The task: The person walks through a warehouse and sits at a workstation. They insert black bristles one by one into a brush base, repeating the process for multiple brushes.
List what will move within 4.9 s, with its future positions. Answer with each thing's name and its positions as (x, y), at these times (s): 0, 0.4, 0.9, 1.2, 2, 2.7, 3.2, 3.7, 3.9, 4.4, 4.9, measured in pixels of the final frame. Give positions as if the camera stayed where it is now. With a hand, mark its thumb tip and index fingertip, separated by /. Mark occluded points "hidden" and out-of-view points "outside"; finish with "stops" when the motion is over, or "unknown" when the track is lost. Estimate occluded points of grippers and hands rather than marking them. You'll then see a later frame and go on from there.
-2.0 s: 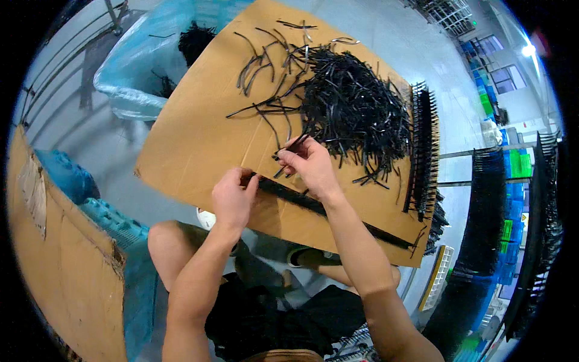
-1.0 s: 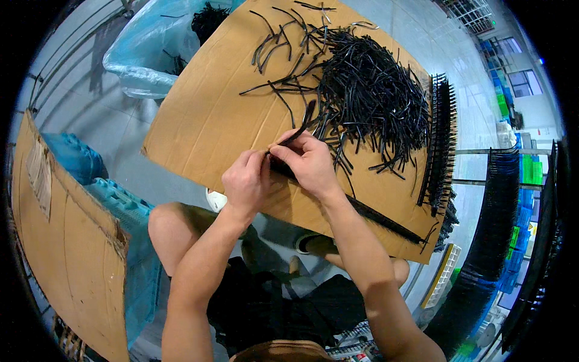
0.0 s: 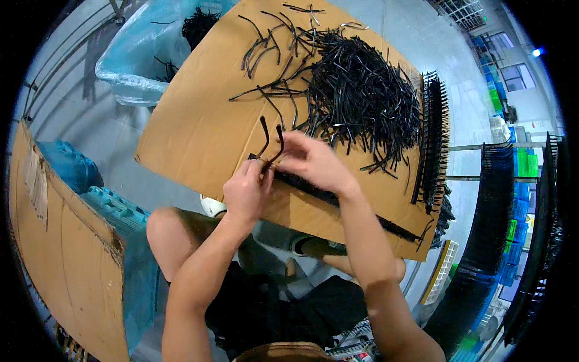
long black toothed base strip: (333, 199) (305, 185) (303, 181) (299, 180) (308, 184) (310, 183) (312, 184) (299, 177) (295, 178) (288, 174) (278, 168)
curved black plastic piece: (267, 138) (221, 111) (232, 111) (227, 109) (235, 108) (234, 107) (234, 108) (211, 96) (206, 102) (208, 103) (205, 98)
curved black plastic piece: (280, 149) (235, 117) (246, 118) (242, 116) (250, 116) (249, 114) (247, 114) (224, 101) (219, 107) (220, 108) (216, 102)
curved black plastic piece: hidden hidden hidden hidden (288, 110) (262, 122) (261, 123) (236, 108) (232, 114) (233, 115) (228, 108)
curved black plastic piece: hidden hidden hidden hidden (299, 123) (302, 123) (282, 132) (253, 119) (249, 125) (248, 124) (242, 117)
left hand: (269, 169)/(264, 167) (237, 144)/(231, 144) (251, 149)/(245, 146) (250, 147)/(243, 144) (253, 151)/(249, 151) (264, 158)/(259, 156) (264, 158)/(260, 155) (254, 152)/(250, 147) (257, 152)/(251, 149) (256, 150)/(249, 147) (252, 148)/(249, 146)
right hand: (285, 157)/(282, 147) (283, 107)/(278, 101) (292, 92)/(291, 86) (287, 95)/(286, 88) (261, 137)/(264, 134) (271, 138)/(276, 142) (262, 152)/(270, 141) (298, 115)/(295, 111) (290, 102)/(292, 98) (293, 111)/(299, 108) (302, 134)/(307, 131)

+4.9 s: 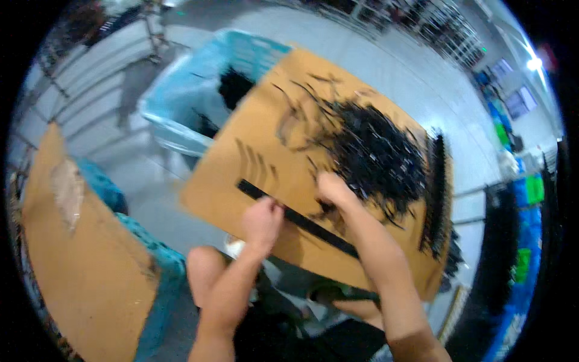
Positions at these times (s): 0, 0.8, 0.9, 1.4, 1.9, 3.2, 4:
long black toothed base strip: (303, 223) (305, 221) (313, 229) (318, 233) (317, 232) (320, 230) (322, 231)
curved black plastic piece: (244, 158) (254, 159) (243, 157) (248, 161) (246, 160) (251, 159) (262, 159)
curved black plastic piece: (253, 163) (263, 165) (254, 163) (258, 166) (257, 165) (261, 164) (273, 165)
curved black plastic piece: (263, 169) (272, 172) (263, 171) (267, 173) (266, 172) (270, 171) (284, 169)
curved black plastic piece: (275, 178) (283, 180) (276, 179) (280, 183) (279, 182) (282, 179) (296, 178)
curved black plastic piece: hidden hidden hidden (321, 179) (320, 185) (292, 183) (305, 184)
curved black plastic piece: hidden hidden hidden (311, 177) (310, 182) (318, 185) (316, 189)
curved black plastic piece: hidden hidden hidden (320, 199) (318, 203) (317, 212) (334, 195)
left hand: (283, 205)/(279, 203) (286, 202)/(280, 200) (283, 202)/(277, 201) (282, 205)/(278, 207) (281, 204)/(275, 208) (290, 211)/(289, 209) (309, 213)/(303, 213)
right hand: (322, 195)/(326, 192) (313, 174)/(317, 172) (311, 166)/(313, 163) (296, 194)/(293, 190) (295, 195)/(292, 192) (298, 205)/(299, 198) (319, 198)/(323, 190)

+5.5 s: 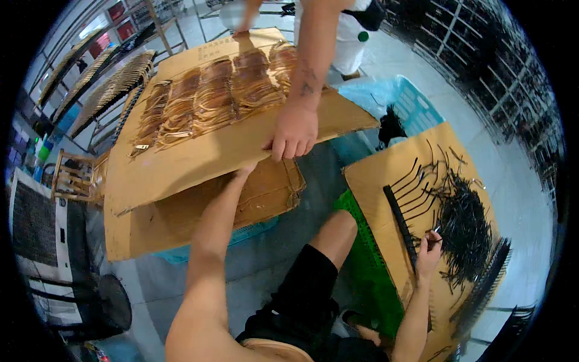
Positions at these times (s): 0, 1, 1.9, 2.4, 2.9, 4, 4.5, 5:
curved black plastic piece: (408, 174) (408, 174) (408, 174) (408, 174) (400, 170) (396, 169) (400, 172) (395, 167)
curved black plastic piece: (413, 181) (413, 181) (413, 181) (413, 181) (407, 178) (403, 176) (408, 178) (403, 172)
curved black plastic piece: (417, 187) (417, 187) (417, 187) (417, 187) (410, 184) (406, 183) (410, 185) (406, 181)
curved black plastic piece: (422, 195) (422, 195) (422, 195) (422, 195) (414, 194) (410, 193) (415, 196) (410, 192)
curved black plastic piece: (425, 201) (425, 201) (425, 201) (425, 201) (417, 201) (413, 200) (418, 202) (414, 198)
curved black plastic piece: (434, 237) (434, 262) (417, 265) (423, 247) (428, 229) (430, 224) (417, 224) (414, 225)
cardboard sheet with brown plastic pieces: (222, 113) (240, 107) (222, 101) (225, 109) (250, 128) stops
left hand: (264, 144)/(259, 130) (246, 141)/(248, 134) (240, 147)/(240, 140) (264, 169)/(270, 168) (397, 234)/(394, 231) (401, 230)/(400, 228) (405, 231)/(400, 229) (403, 226)/(400, 224)
right hand: (427, 238)/(430, 232) (417, 258)/(425, 251) (403, 265)/(409, 260) (409, 259)/(414, 255) (422, 228)/(427, 223) (415, 226)/(416, 226) (425, 190)/(424, 186) (417, 189)/(416, 186)

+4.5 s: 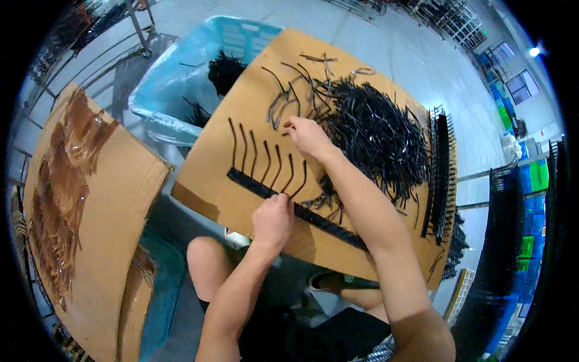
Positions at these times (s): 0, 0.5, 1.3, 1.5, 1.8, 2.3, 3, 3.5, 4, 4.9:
long black toothed base strip: (309, 215) (304, 214) (302, 212) (302, 211) (289, 203) (296, 207) (287, 201) stops
curved black plastic piece: (235, 142) (224, 142) (215, 142) (215, 141) (201, 134) (208, 133) (200, 129) stops
curved black plastic piece: (246, 147) (234, 146) (225, 144) (225, 144) (210, 136) (218, 137) (209, 132) stops
curved black plastic piece: (255, 153) (243, 153) (234, 151) (233, 150) (217, 139) (226, 143) (217, 138) stops
curved black plastic piece: (270, 162) (258, 164) (247, 158) (247, 158) (229, 147) (239, 151) (229, 145) stops
curved black plastic piece: (280, 167) (268, 167) (258, 163) (258, 163) (240, 152) (250, 155) (240, 149) stops
curved black plastic piece: (292, 174) (279, 175) (270, 172) (269, 171) (251, 160) (260, 164) (251, 158) stops
curved black plastic piece: (304, 180) (299, 188) (287, 176) (287, 176) (268, 164) (280, 168) (269, 160) stops
curved black plastic piece: hidden hidden hidden hidden hidden hidden hidden (299, 169) (283, 180) (286, 175)
curved black plastic piece: hidden hidden hidden hidden hidden hidden hidden (312, 168) (325, 171) (290, 186)
left hand: (293, 200)/(286, 201) (284, 199)/(280, 197) (288, 204)/(282, 200) (288, 203)/(281, 199) (275, 192)/(269, 190) (280, 195)/(274, 193) (273, 189)/(268, 189) (274, 191)/(270, 190) (282, 195)/(278, 194) (273, 191)/(269, 190)
right hand: (291, 131)/(288, 125) (282, 131)/(281, 128) (309, 150)/(318, 148) (296, 159)/(300, 150) (300, 147)/(303, 127) (301, 151)/(305, 154) (291, 171)/(294, 169) (280, 184)/(282, 180) (290, 184)/(293, 183) (278, 186)/(277, 178)

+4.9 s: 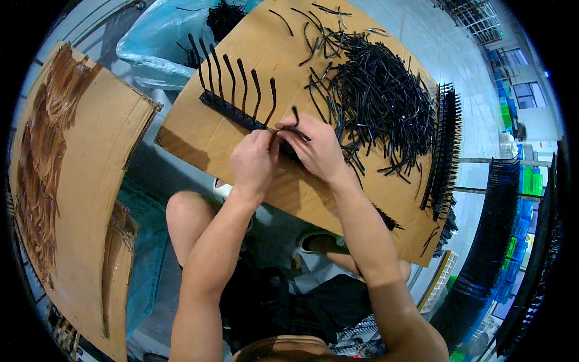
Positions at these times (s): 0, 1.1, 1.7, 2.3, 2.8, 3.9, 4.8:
curved black plastic piece: (199, 62) (201, 67) (201, 65) (194, 63) (190, 61) (197, 49) (201, 45)
curved black plastic piece: (210, 65) (212, 70) (211, 68) (204, 65) (200, 65) (205, 54) (207, 49)
curved black plastic piece: (220, 71) (222, 76) (221, 74) (212, 70) (209, 70) (213, 58) (215, 54)
curved black plastic piece: (233, 80) (236, 84) (235, 83) (226, 78) (222, 78) (222, 68) (224, 62)
curved black plastic piece: (245, 85) (248, 90) (246, 88) (238, 83) (235, 83) (232, 74) (233, 67)
curved black plastic piece: (259, 94) (262, 99) (260, 98) (250, 92) (246, 91) (241, 82) (243, 76)
curved black plastic piece: (274, 102) (277, 107) (275, 105) (265, 100) (261, 99) (254, 91) (255, 84)
curved black plastic piece: (296, 120) (295, 115) (292, 115) (281, 109) (277, 109) (267, 101) (268, 94)
curved black plastic piece: (299, 133) (314, 128) (326, 124) (293, 120) (291, 118) (278, 112) (278, 104)
curved black plastic piece: hidden hidden hidden (312, 102) (323, 120) (289, 119) (289, 112)
left hand: (277, 138)/(273, 136) (279, 148)/(273, 147) (288, 147)/(286, 147) (290, 148)/(284, 145) (288, 149)/(285, 148) (293, 155)/(289, 150) (292, 148)/(286, 143)
right hand: (285, 132)/(284, 122) (288, 136)/(289, 131) (298, 138)/(299, 137) (320, 120)/(323, 109) (296, 142)/(300, 137) (364, 152)/(366, 147) (367, 134)/(362, 125)

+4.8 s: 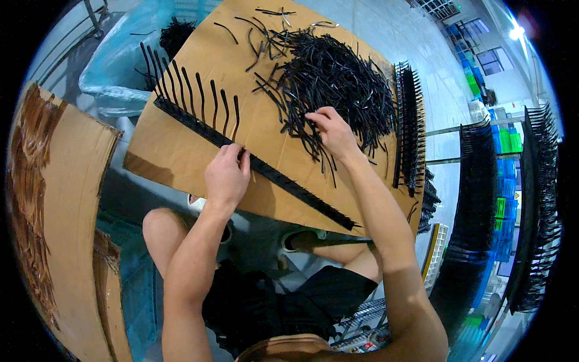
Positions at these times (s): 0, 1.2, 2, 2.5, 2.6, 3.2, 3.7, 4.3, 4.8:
curved black plastic piece: (172, 82) (177, 82) (178, 82) (172, 85) (171, 86) (174, 83) (174, 84) (164, 79) (160, 80)
curved black plastic piece: (181, 85) (186, 86) (186, 86) (181, 87) (180, 89) (183, 87) (183, 87) (173, 83) (169, 83)
curved black plastic piece: (191, 91) (196, 92) (196, 91) (191, 93) (189, 94) (192, 93) (193, 93) (181, 87) (177, 87)
curved black plastic piece: (203, 97) (209, 97) (209, 97) (202, 99) (201, 101) (204, 99) (204, 99) (191, 91) (187, 92)
curved black plastic piece: (216, 104) (223, 105) (223, 105) (215, 107) (213, 108) (217, 107) (218, 106) (202, 97) (199, 98)
curved black plastic piece: (227, 112) (235, 113) (235, 113) (226, 115) (225, 116) (228, 114) (228, 114) (213, 104) (209, 105)
curved black plastic piece: (238, 118) (246, 119) (246, 119) (237, 121) (235, 121) (238, 120) (239, 120) (223, 109) (219, 110)
curved black plastic piece: hidden (275, 131) (262, 129) (253, 130) (251, 131) (254, 129) (255, 129) (238, 119) (233, 120)
curved black plastic piece: hidden hidden (286, 139) (285, 140) (286, 140) (285, 142) (283, 142) (250, 126) (247, 128)
left hand: (247, 151)/(241, 147) (248, 155)/(244, 150) (258, 161)/(253, 161) (255, 161)/(250, 161) (256, 160)/(251, 160) (256, 161)/(251, 163) (257, 161)/(252, 162) (252, 158)/(247, 155) (253, 158)/(248, 153)
right hand: (320, 124)/(312, 117) (262, 142)/(264, 137) (272, 139)/(269, 138) (266, 149)/(263, 149) (266, 148)/(263, 149) (269, 146)/(265, 148) (266, 149)/(265, 151) (302, 129)/(295, 126) (281, 139)/(284, 141)

